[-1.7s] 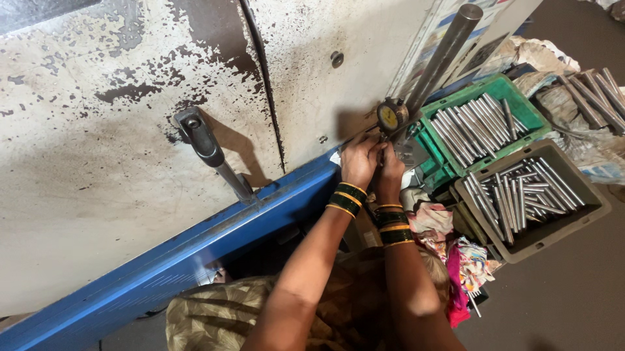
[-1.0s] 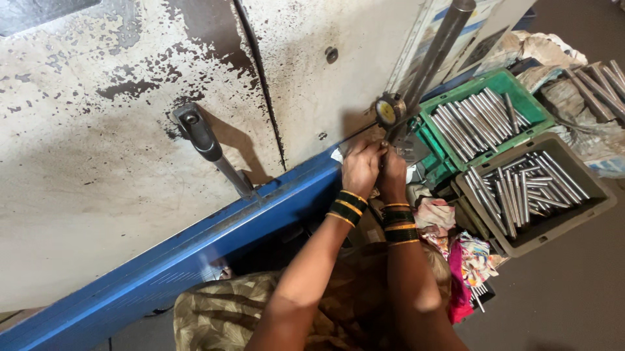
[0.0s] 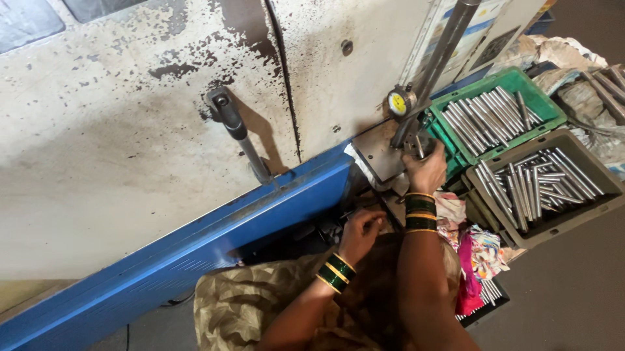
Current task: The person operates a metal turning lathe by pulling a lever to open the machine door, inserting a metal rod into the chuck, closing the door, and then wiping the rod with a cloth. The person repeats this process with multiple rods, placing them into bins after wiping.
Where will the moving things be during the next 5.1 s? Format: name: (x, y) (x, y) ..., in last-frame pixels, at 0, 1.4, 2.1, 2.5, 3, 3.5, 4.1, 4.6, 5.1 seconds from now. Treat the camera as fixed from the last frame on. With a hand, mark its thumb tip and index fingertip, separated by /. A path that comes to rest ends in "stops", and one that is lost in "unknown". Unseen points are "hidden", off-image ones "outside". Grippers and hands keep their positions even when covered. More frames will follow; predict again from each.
shiny steel rod: (419, 148) (338, 188) (314, 211) (313, 213) (309, 210) (310, 213) (319, 216) (337, 193) (415, 154)
flat metal snap gauge: (414, 148) (314, 207) (314, 211) (314, 210) (309, 209) (310, 213) (316, 214) (315, 213) (383, 161)
left hand: (380, 220)/(383, 213) (305, 202)/(313, 201) (306, 202)/(316, 203) (306, 200)/(315, 205) (304, 199)/(314, 203) (306, 199)/(316, 209) (308, 200)/(320, 208) (306, 201)/(318, 208) (360, 180)/(361, 175)
right hand: (404, 155)/(434, 141) (342, 203)/(333, 183) (324, 216)/(321, 207) (322, 219)/(320, 210) (319, 216)/(316, 208) (322, 216)/(320, 219) (317, 229)/(311, 219) (325, 201)/(332, 202) (400, 154)/(396, 164)

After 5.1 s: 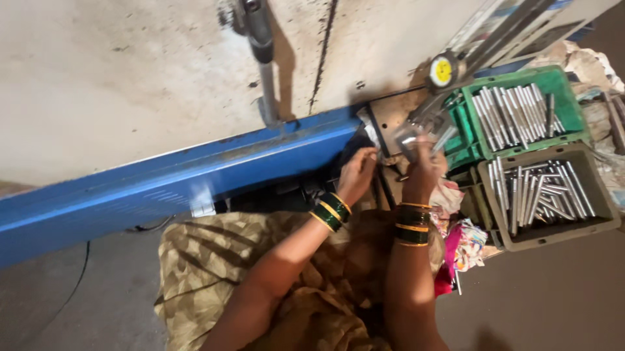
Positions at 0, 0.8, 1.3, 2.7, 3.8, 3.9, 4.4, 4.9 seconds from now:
shiny steel rod: (441, 141) (483, 156) (450, 139) (321, 176) (321, 179) (324, 179) (346, 174) (372, 144)
flat metal snap gauge: (410, 139) (469, 133) (441, 131) (419, 138) stops
flat metal snap gauge: (430, 130) (437, 133) (394, 146) (317, 172) (318, 179) (321, 178) (321, 180) (362, 160)
left hand: (374, 155)/(374, 150) (432, 149)/(431, 147) (385, 149)/(386, 139) (314, 161)/(320, 168) (318, 164)/(324, 176) (320, 163)/(324, 174) (318, 163)/(323, 171) (333, 172)/(340, 163)
right hand: (425, 137)/(418, 147) (468, 144)/(457, 152) (437, 139)/(429, 139) (328, 185)/(325, 180) (331, 179)/(330, 189) (332, 176)/(332, 189) (329, 176)/(345, 182) (374, 152)/(381, 166)

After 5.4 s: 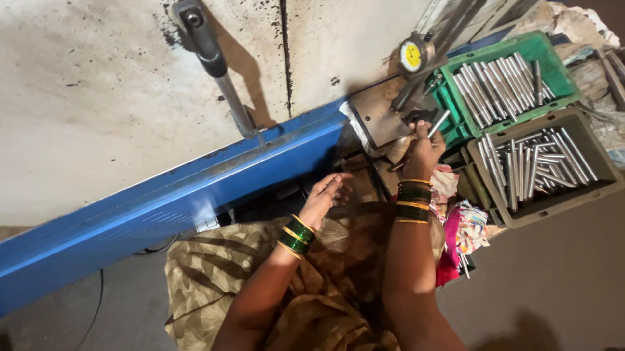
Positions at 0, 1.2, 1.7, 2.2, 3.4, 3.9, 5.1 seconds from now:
shiny steel rod: (436, 127) (325, 170) (331, 182) (333, 181) (374, 144) (369, 149) (351, 156)
left hand: (340, 179)/(351, 178) (319, 170)/(318, 158) (335, 183)/(332, 169) (332, 183)/(336, 170) (342, 191)/(348, 173) (339, 188)/(343, 174) (338, 192)/(334, 164)
right hand: (423, 119)/(418, 124) (317, 170)/(315, 161) (317, 178)/(311, 169) (321, 179)/(311, 163) (357, 138)/(356, 134) (370, 135)/(357, 139) (345, 145)/(334, 151)

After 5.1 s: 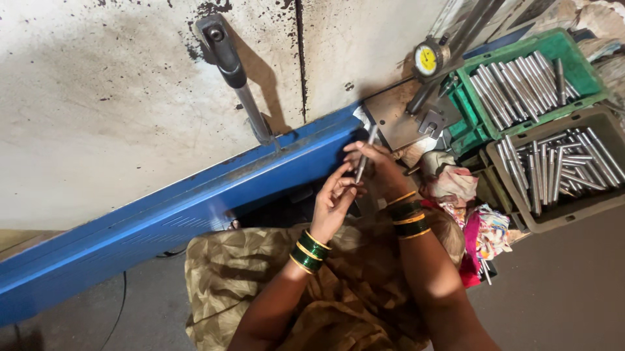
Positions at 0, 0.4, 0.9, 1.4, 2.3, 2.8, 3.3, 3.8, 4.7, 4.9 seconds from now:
shiny steel rod: (366, 154) (355, 166) (356, 173) (349, 181) (424, 149) (488, 111) (506, 98) hidden hidden hidden
left hand: (355, 190)/(350, 163) (352, 193)/(340, 162) (357, 188)/(354, 163) (349, 183)/(351, 171) (380, 199)/(383, 180) (382, 200)/(391, 189) (379, 194)/(388, 188) (383, 197)/(392, 192) (448, 242)/(460, 232) (441, 235)/(451, 228)
right hand: (360, 144)/(349, 150) (344, 168)/(340, 160) (345, 171)/(338, 157) (338, 176)/(333, 163) (412, 142)/(411, 140) (486, 117)/(495, 108) (502, 100)/(513, 91) (554, 143)/(569, 140) (497, 178)/(505, 172) (502, 175)/(511, 172)

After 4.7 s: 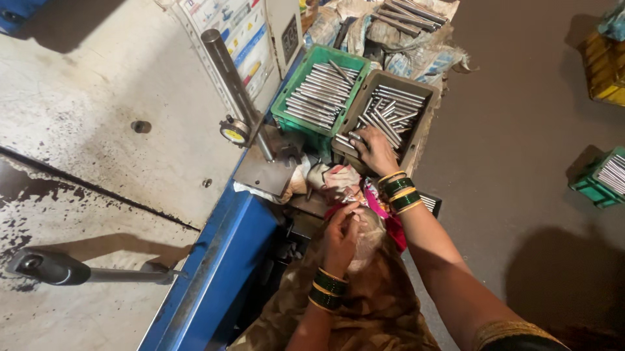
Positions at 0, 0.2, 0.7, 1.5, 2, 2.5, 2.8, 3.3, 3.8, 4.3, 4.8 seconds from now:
shiny steel rod: (355, 137) (353, 137) (307, 208) (233, 259) (234, 229) (229, 219) (236, 213) (244, 218) (245, 219) (243, 222) (242, 216)
left hand: (357, 217)/(359, 202) (351, 216)/(353, 203) (280, 214)/(301, 205) (238, 251)/(205, 238) (126, 262)/(130, 259) (127, 260)/(139, 264) stops
right hand: (353, 142)/(354, 134) (351, 140)/(355, 133) (299, 213)/(293, 205) (239, 262)/(227, 252) (224, 236)/(214, 225) (219, 225)/(211, 214) (223, 219)/(220, 211) (228, 221)/(229, 214) (233, 224)/(234, 216) (227, 225)/(229, 218) (227, 220)/(227, 213)

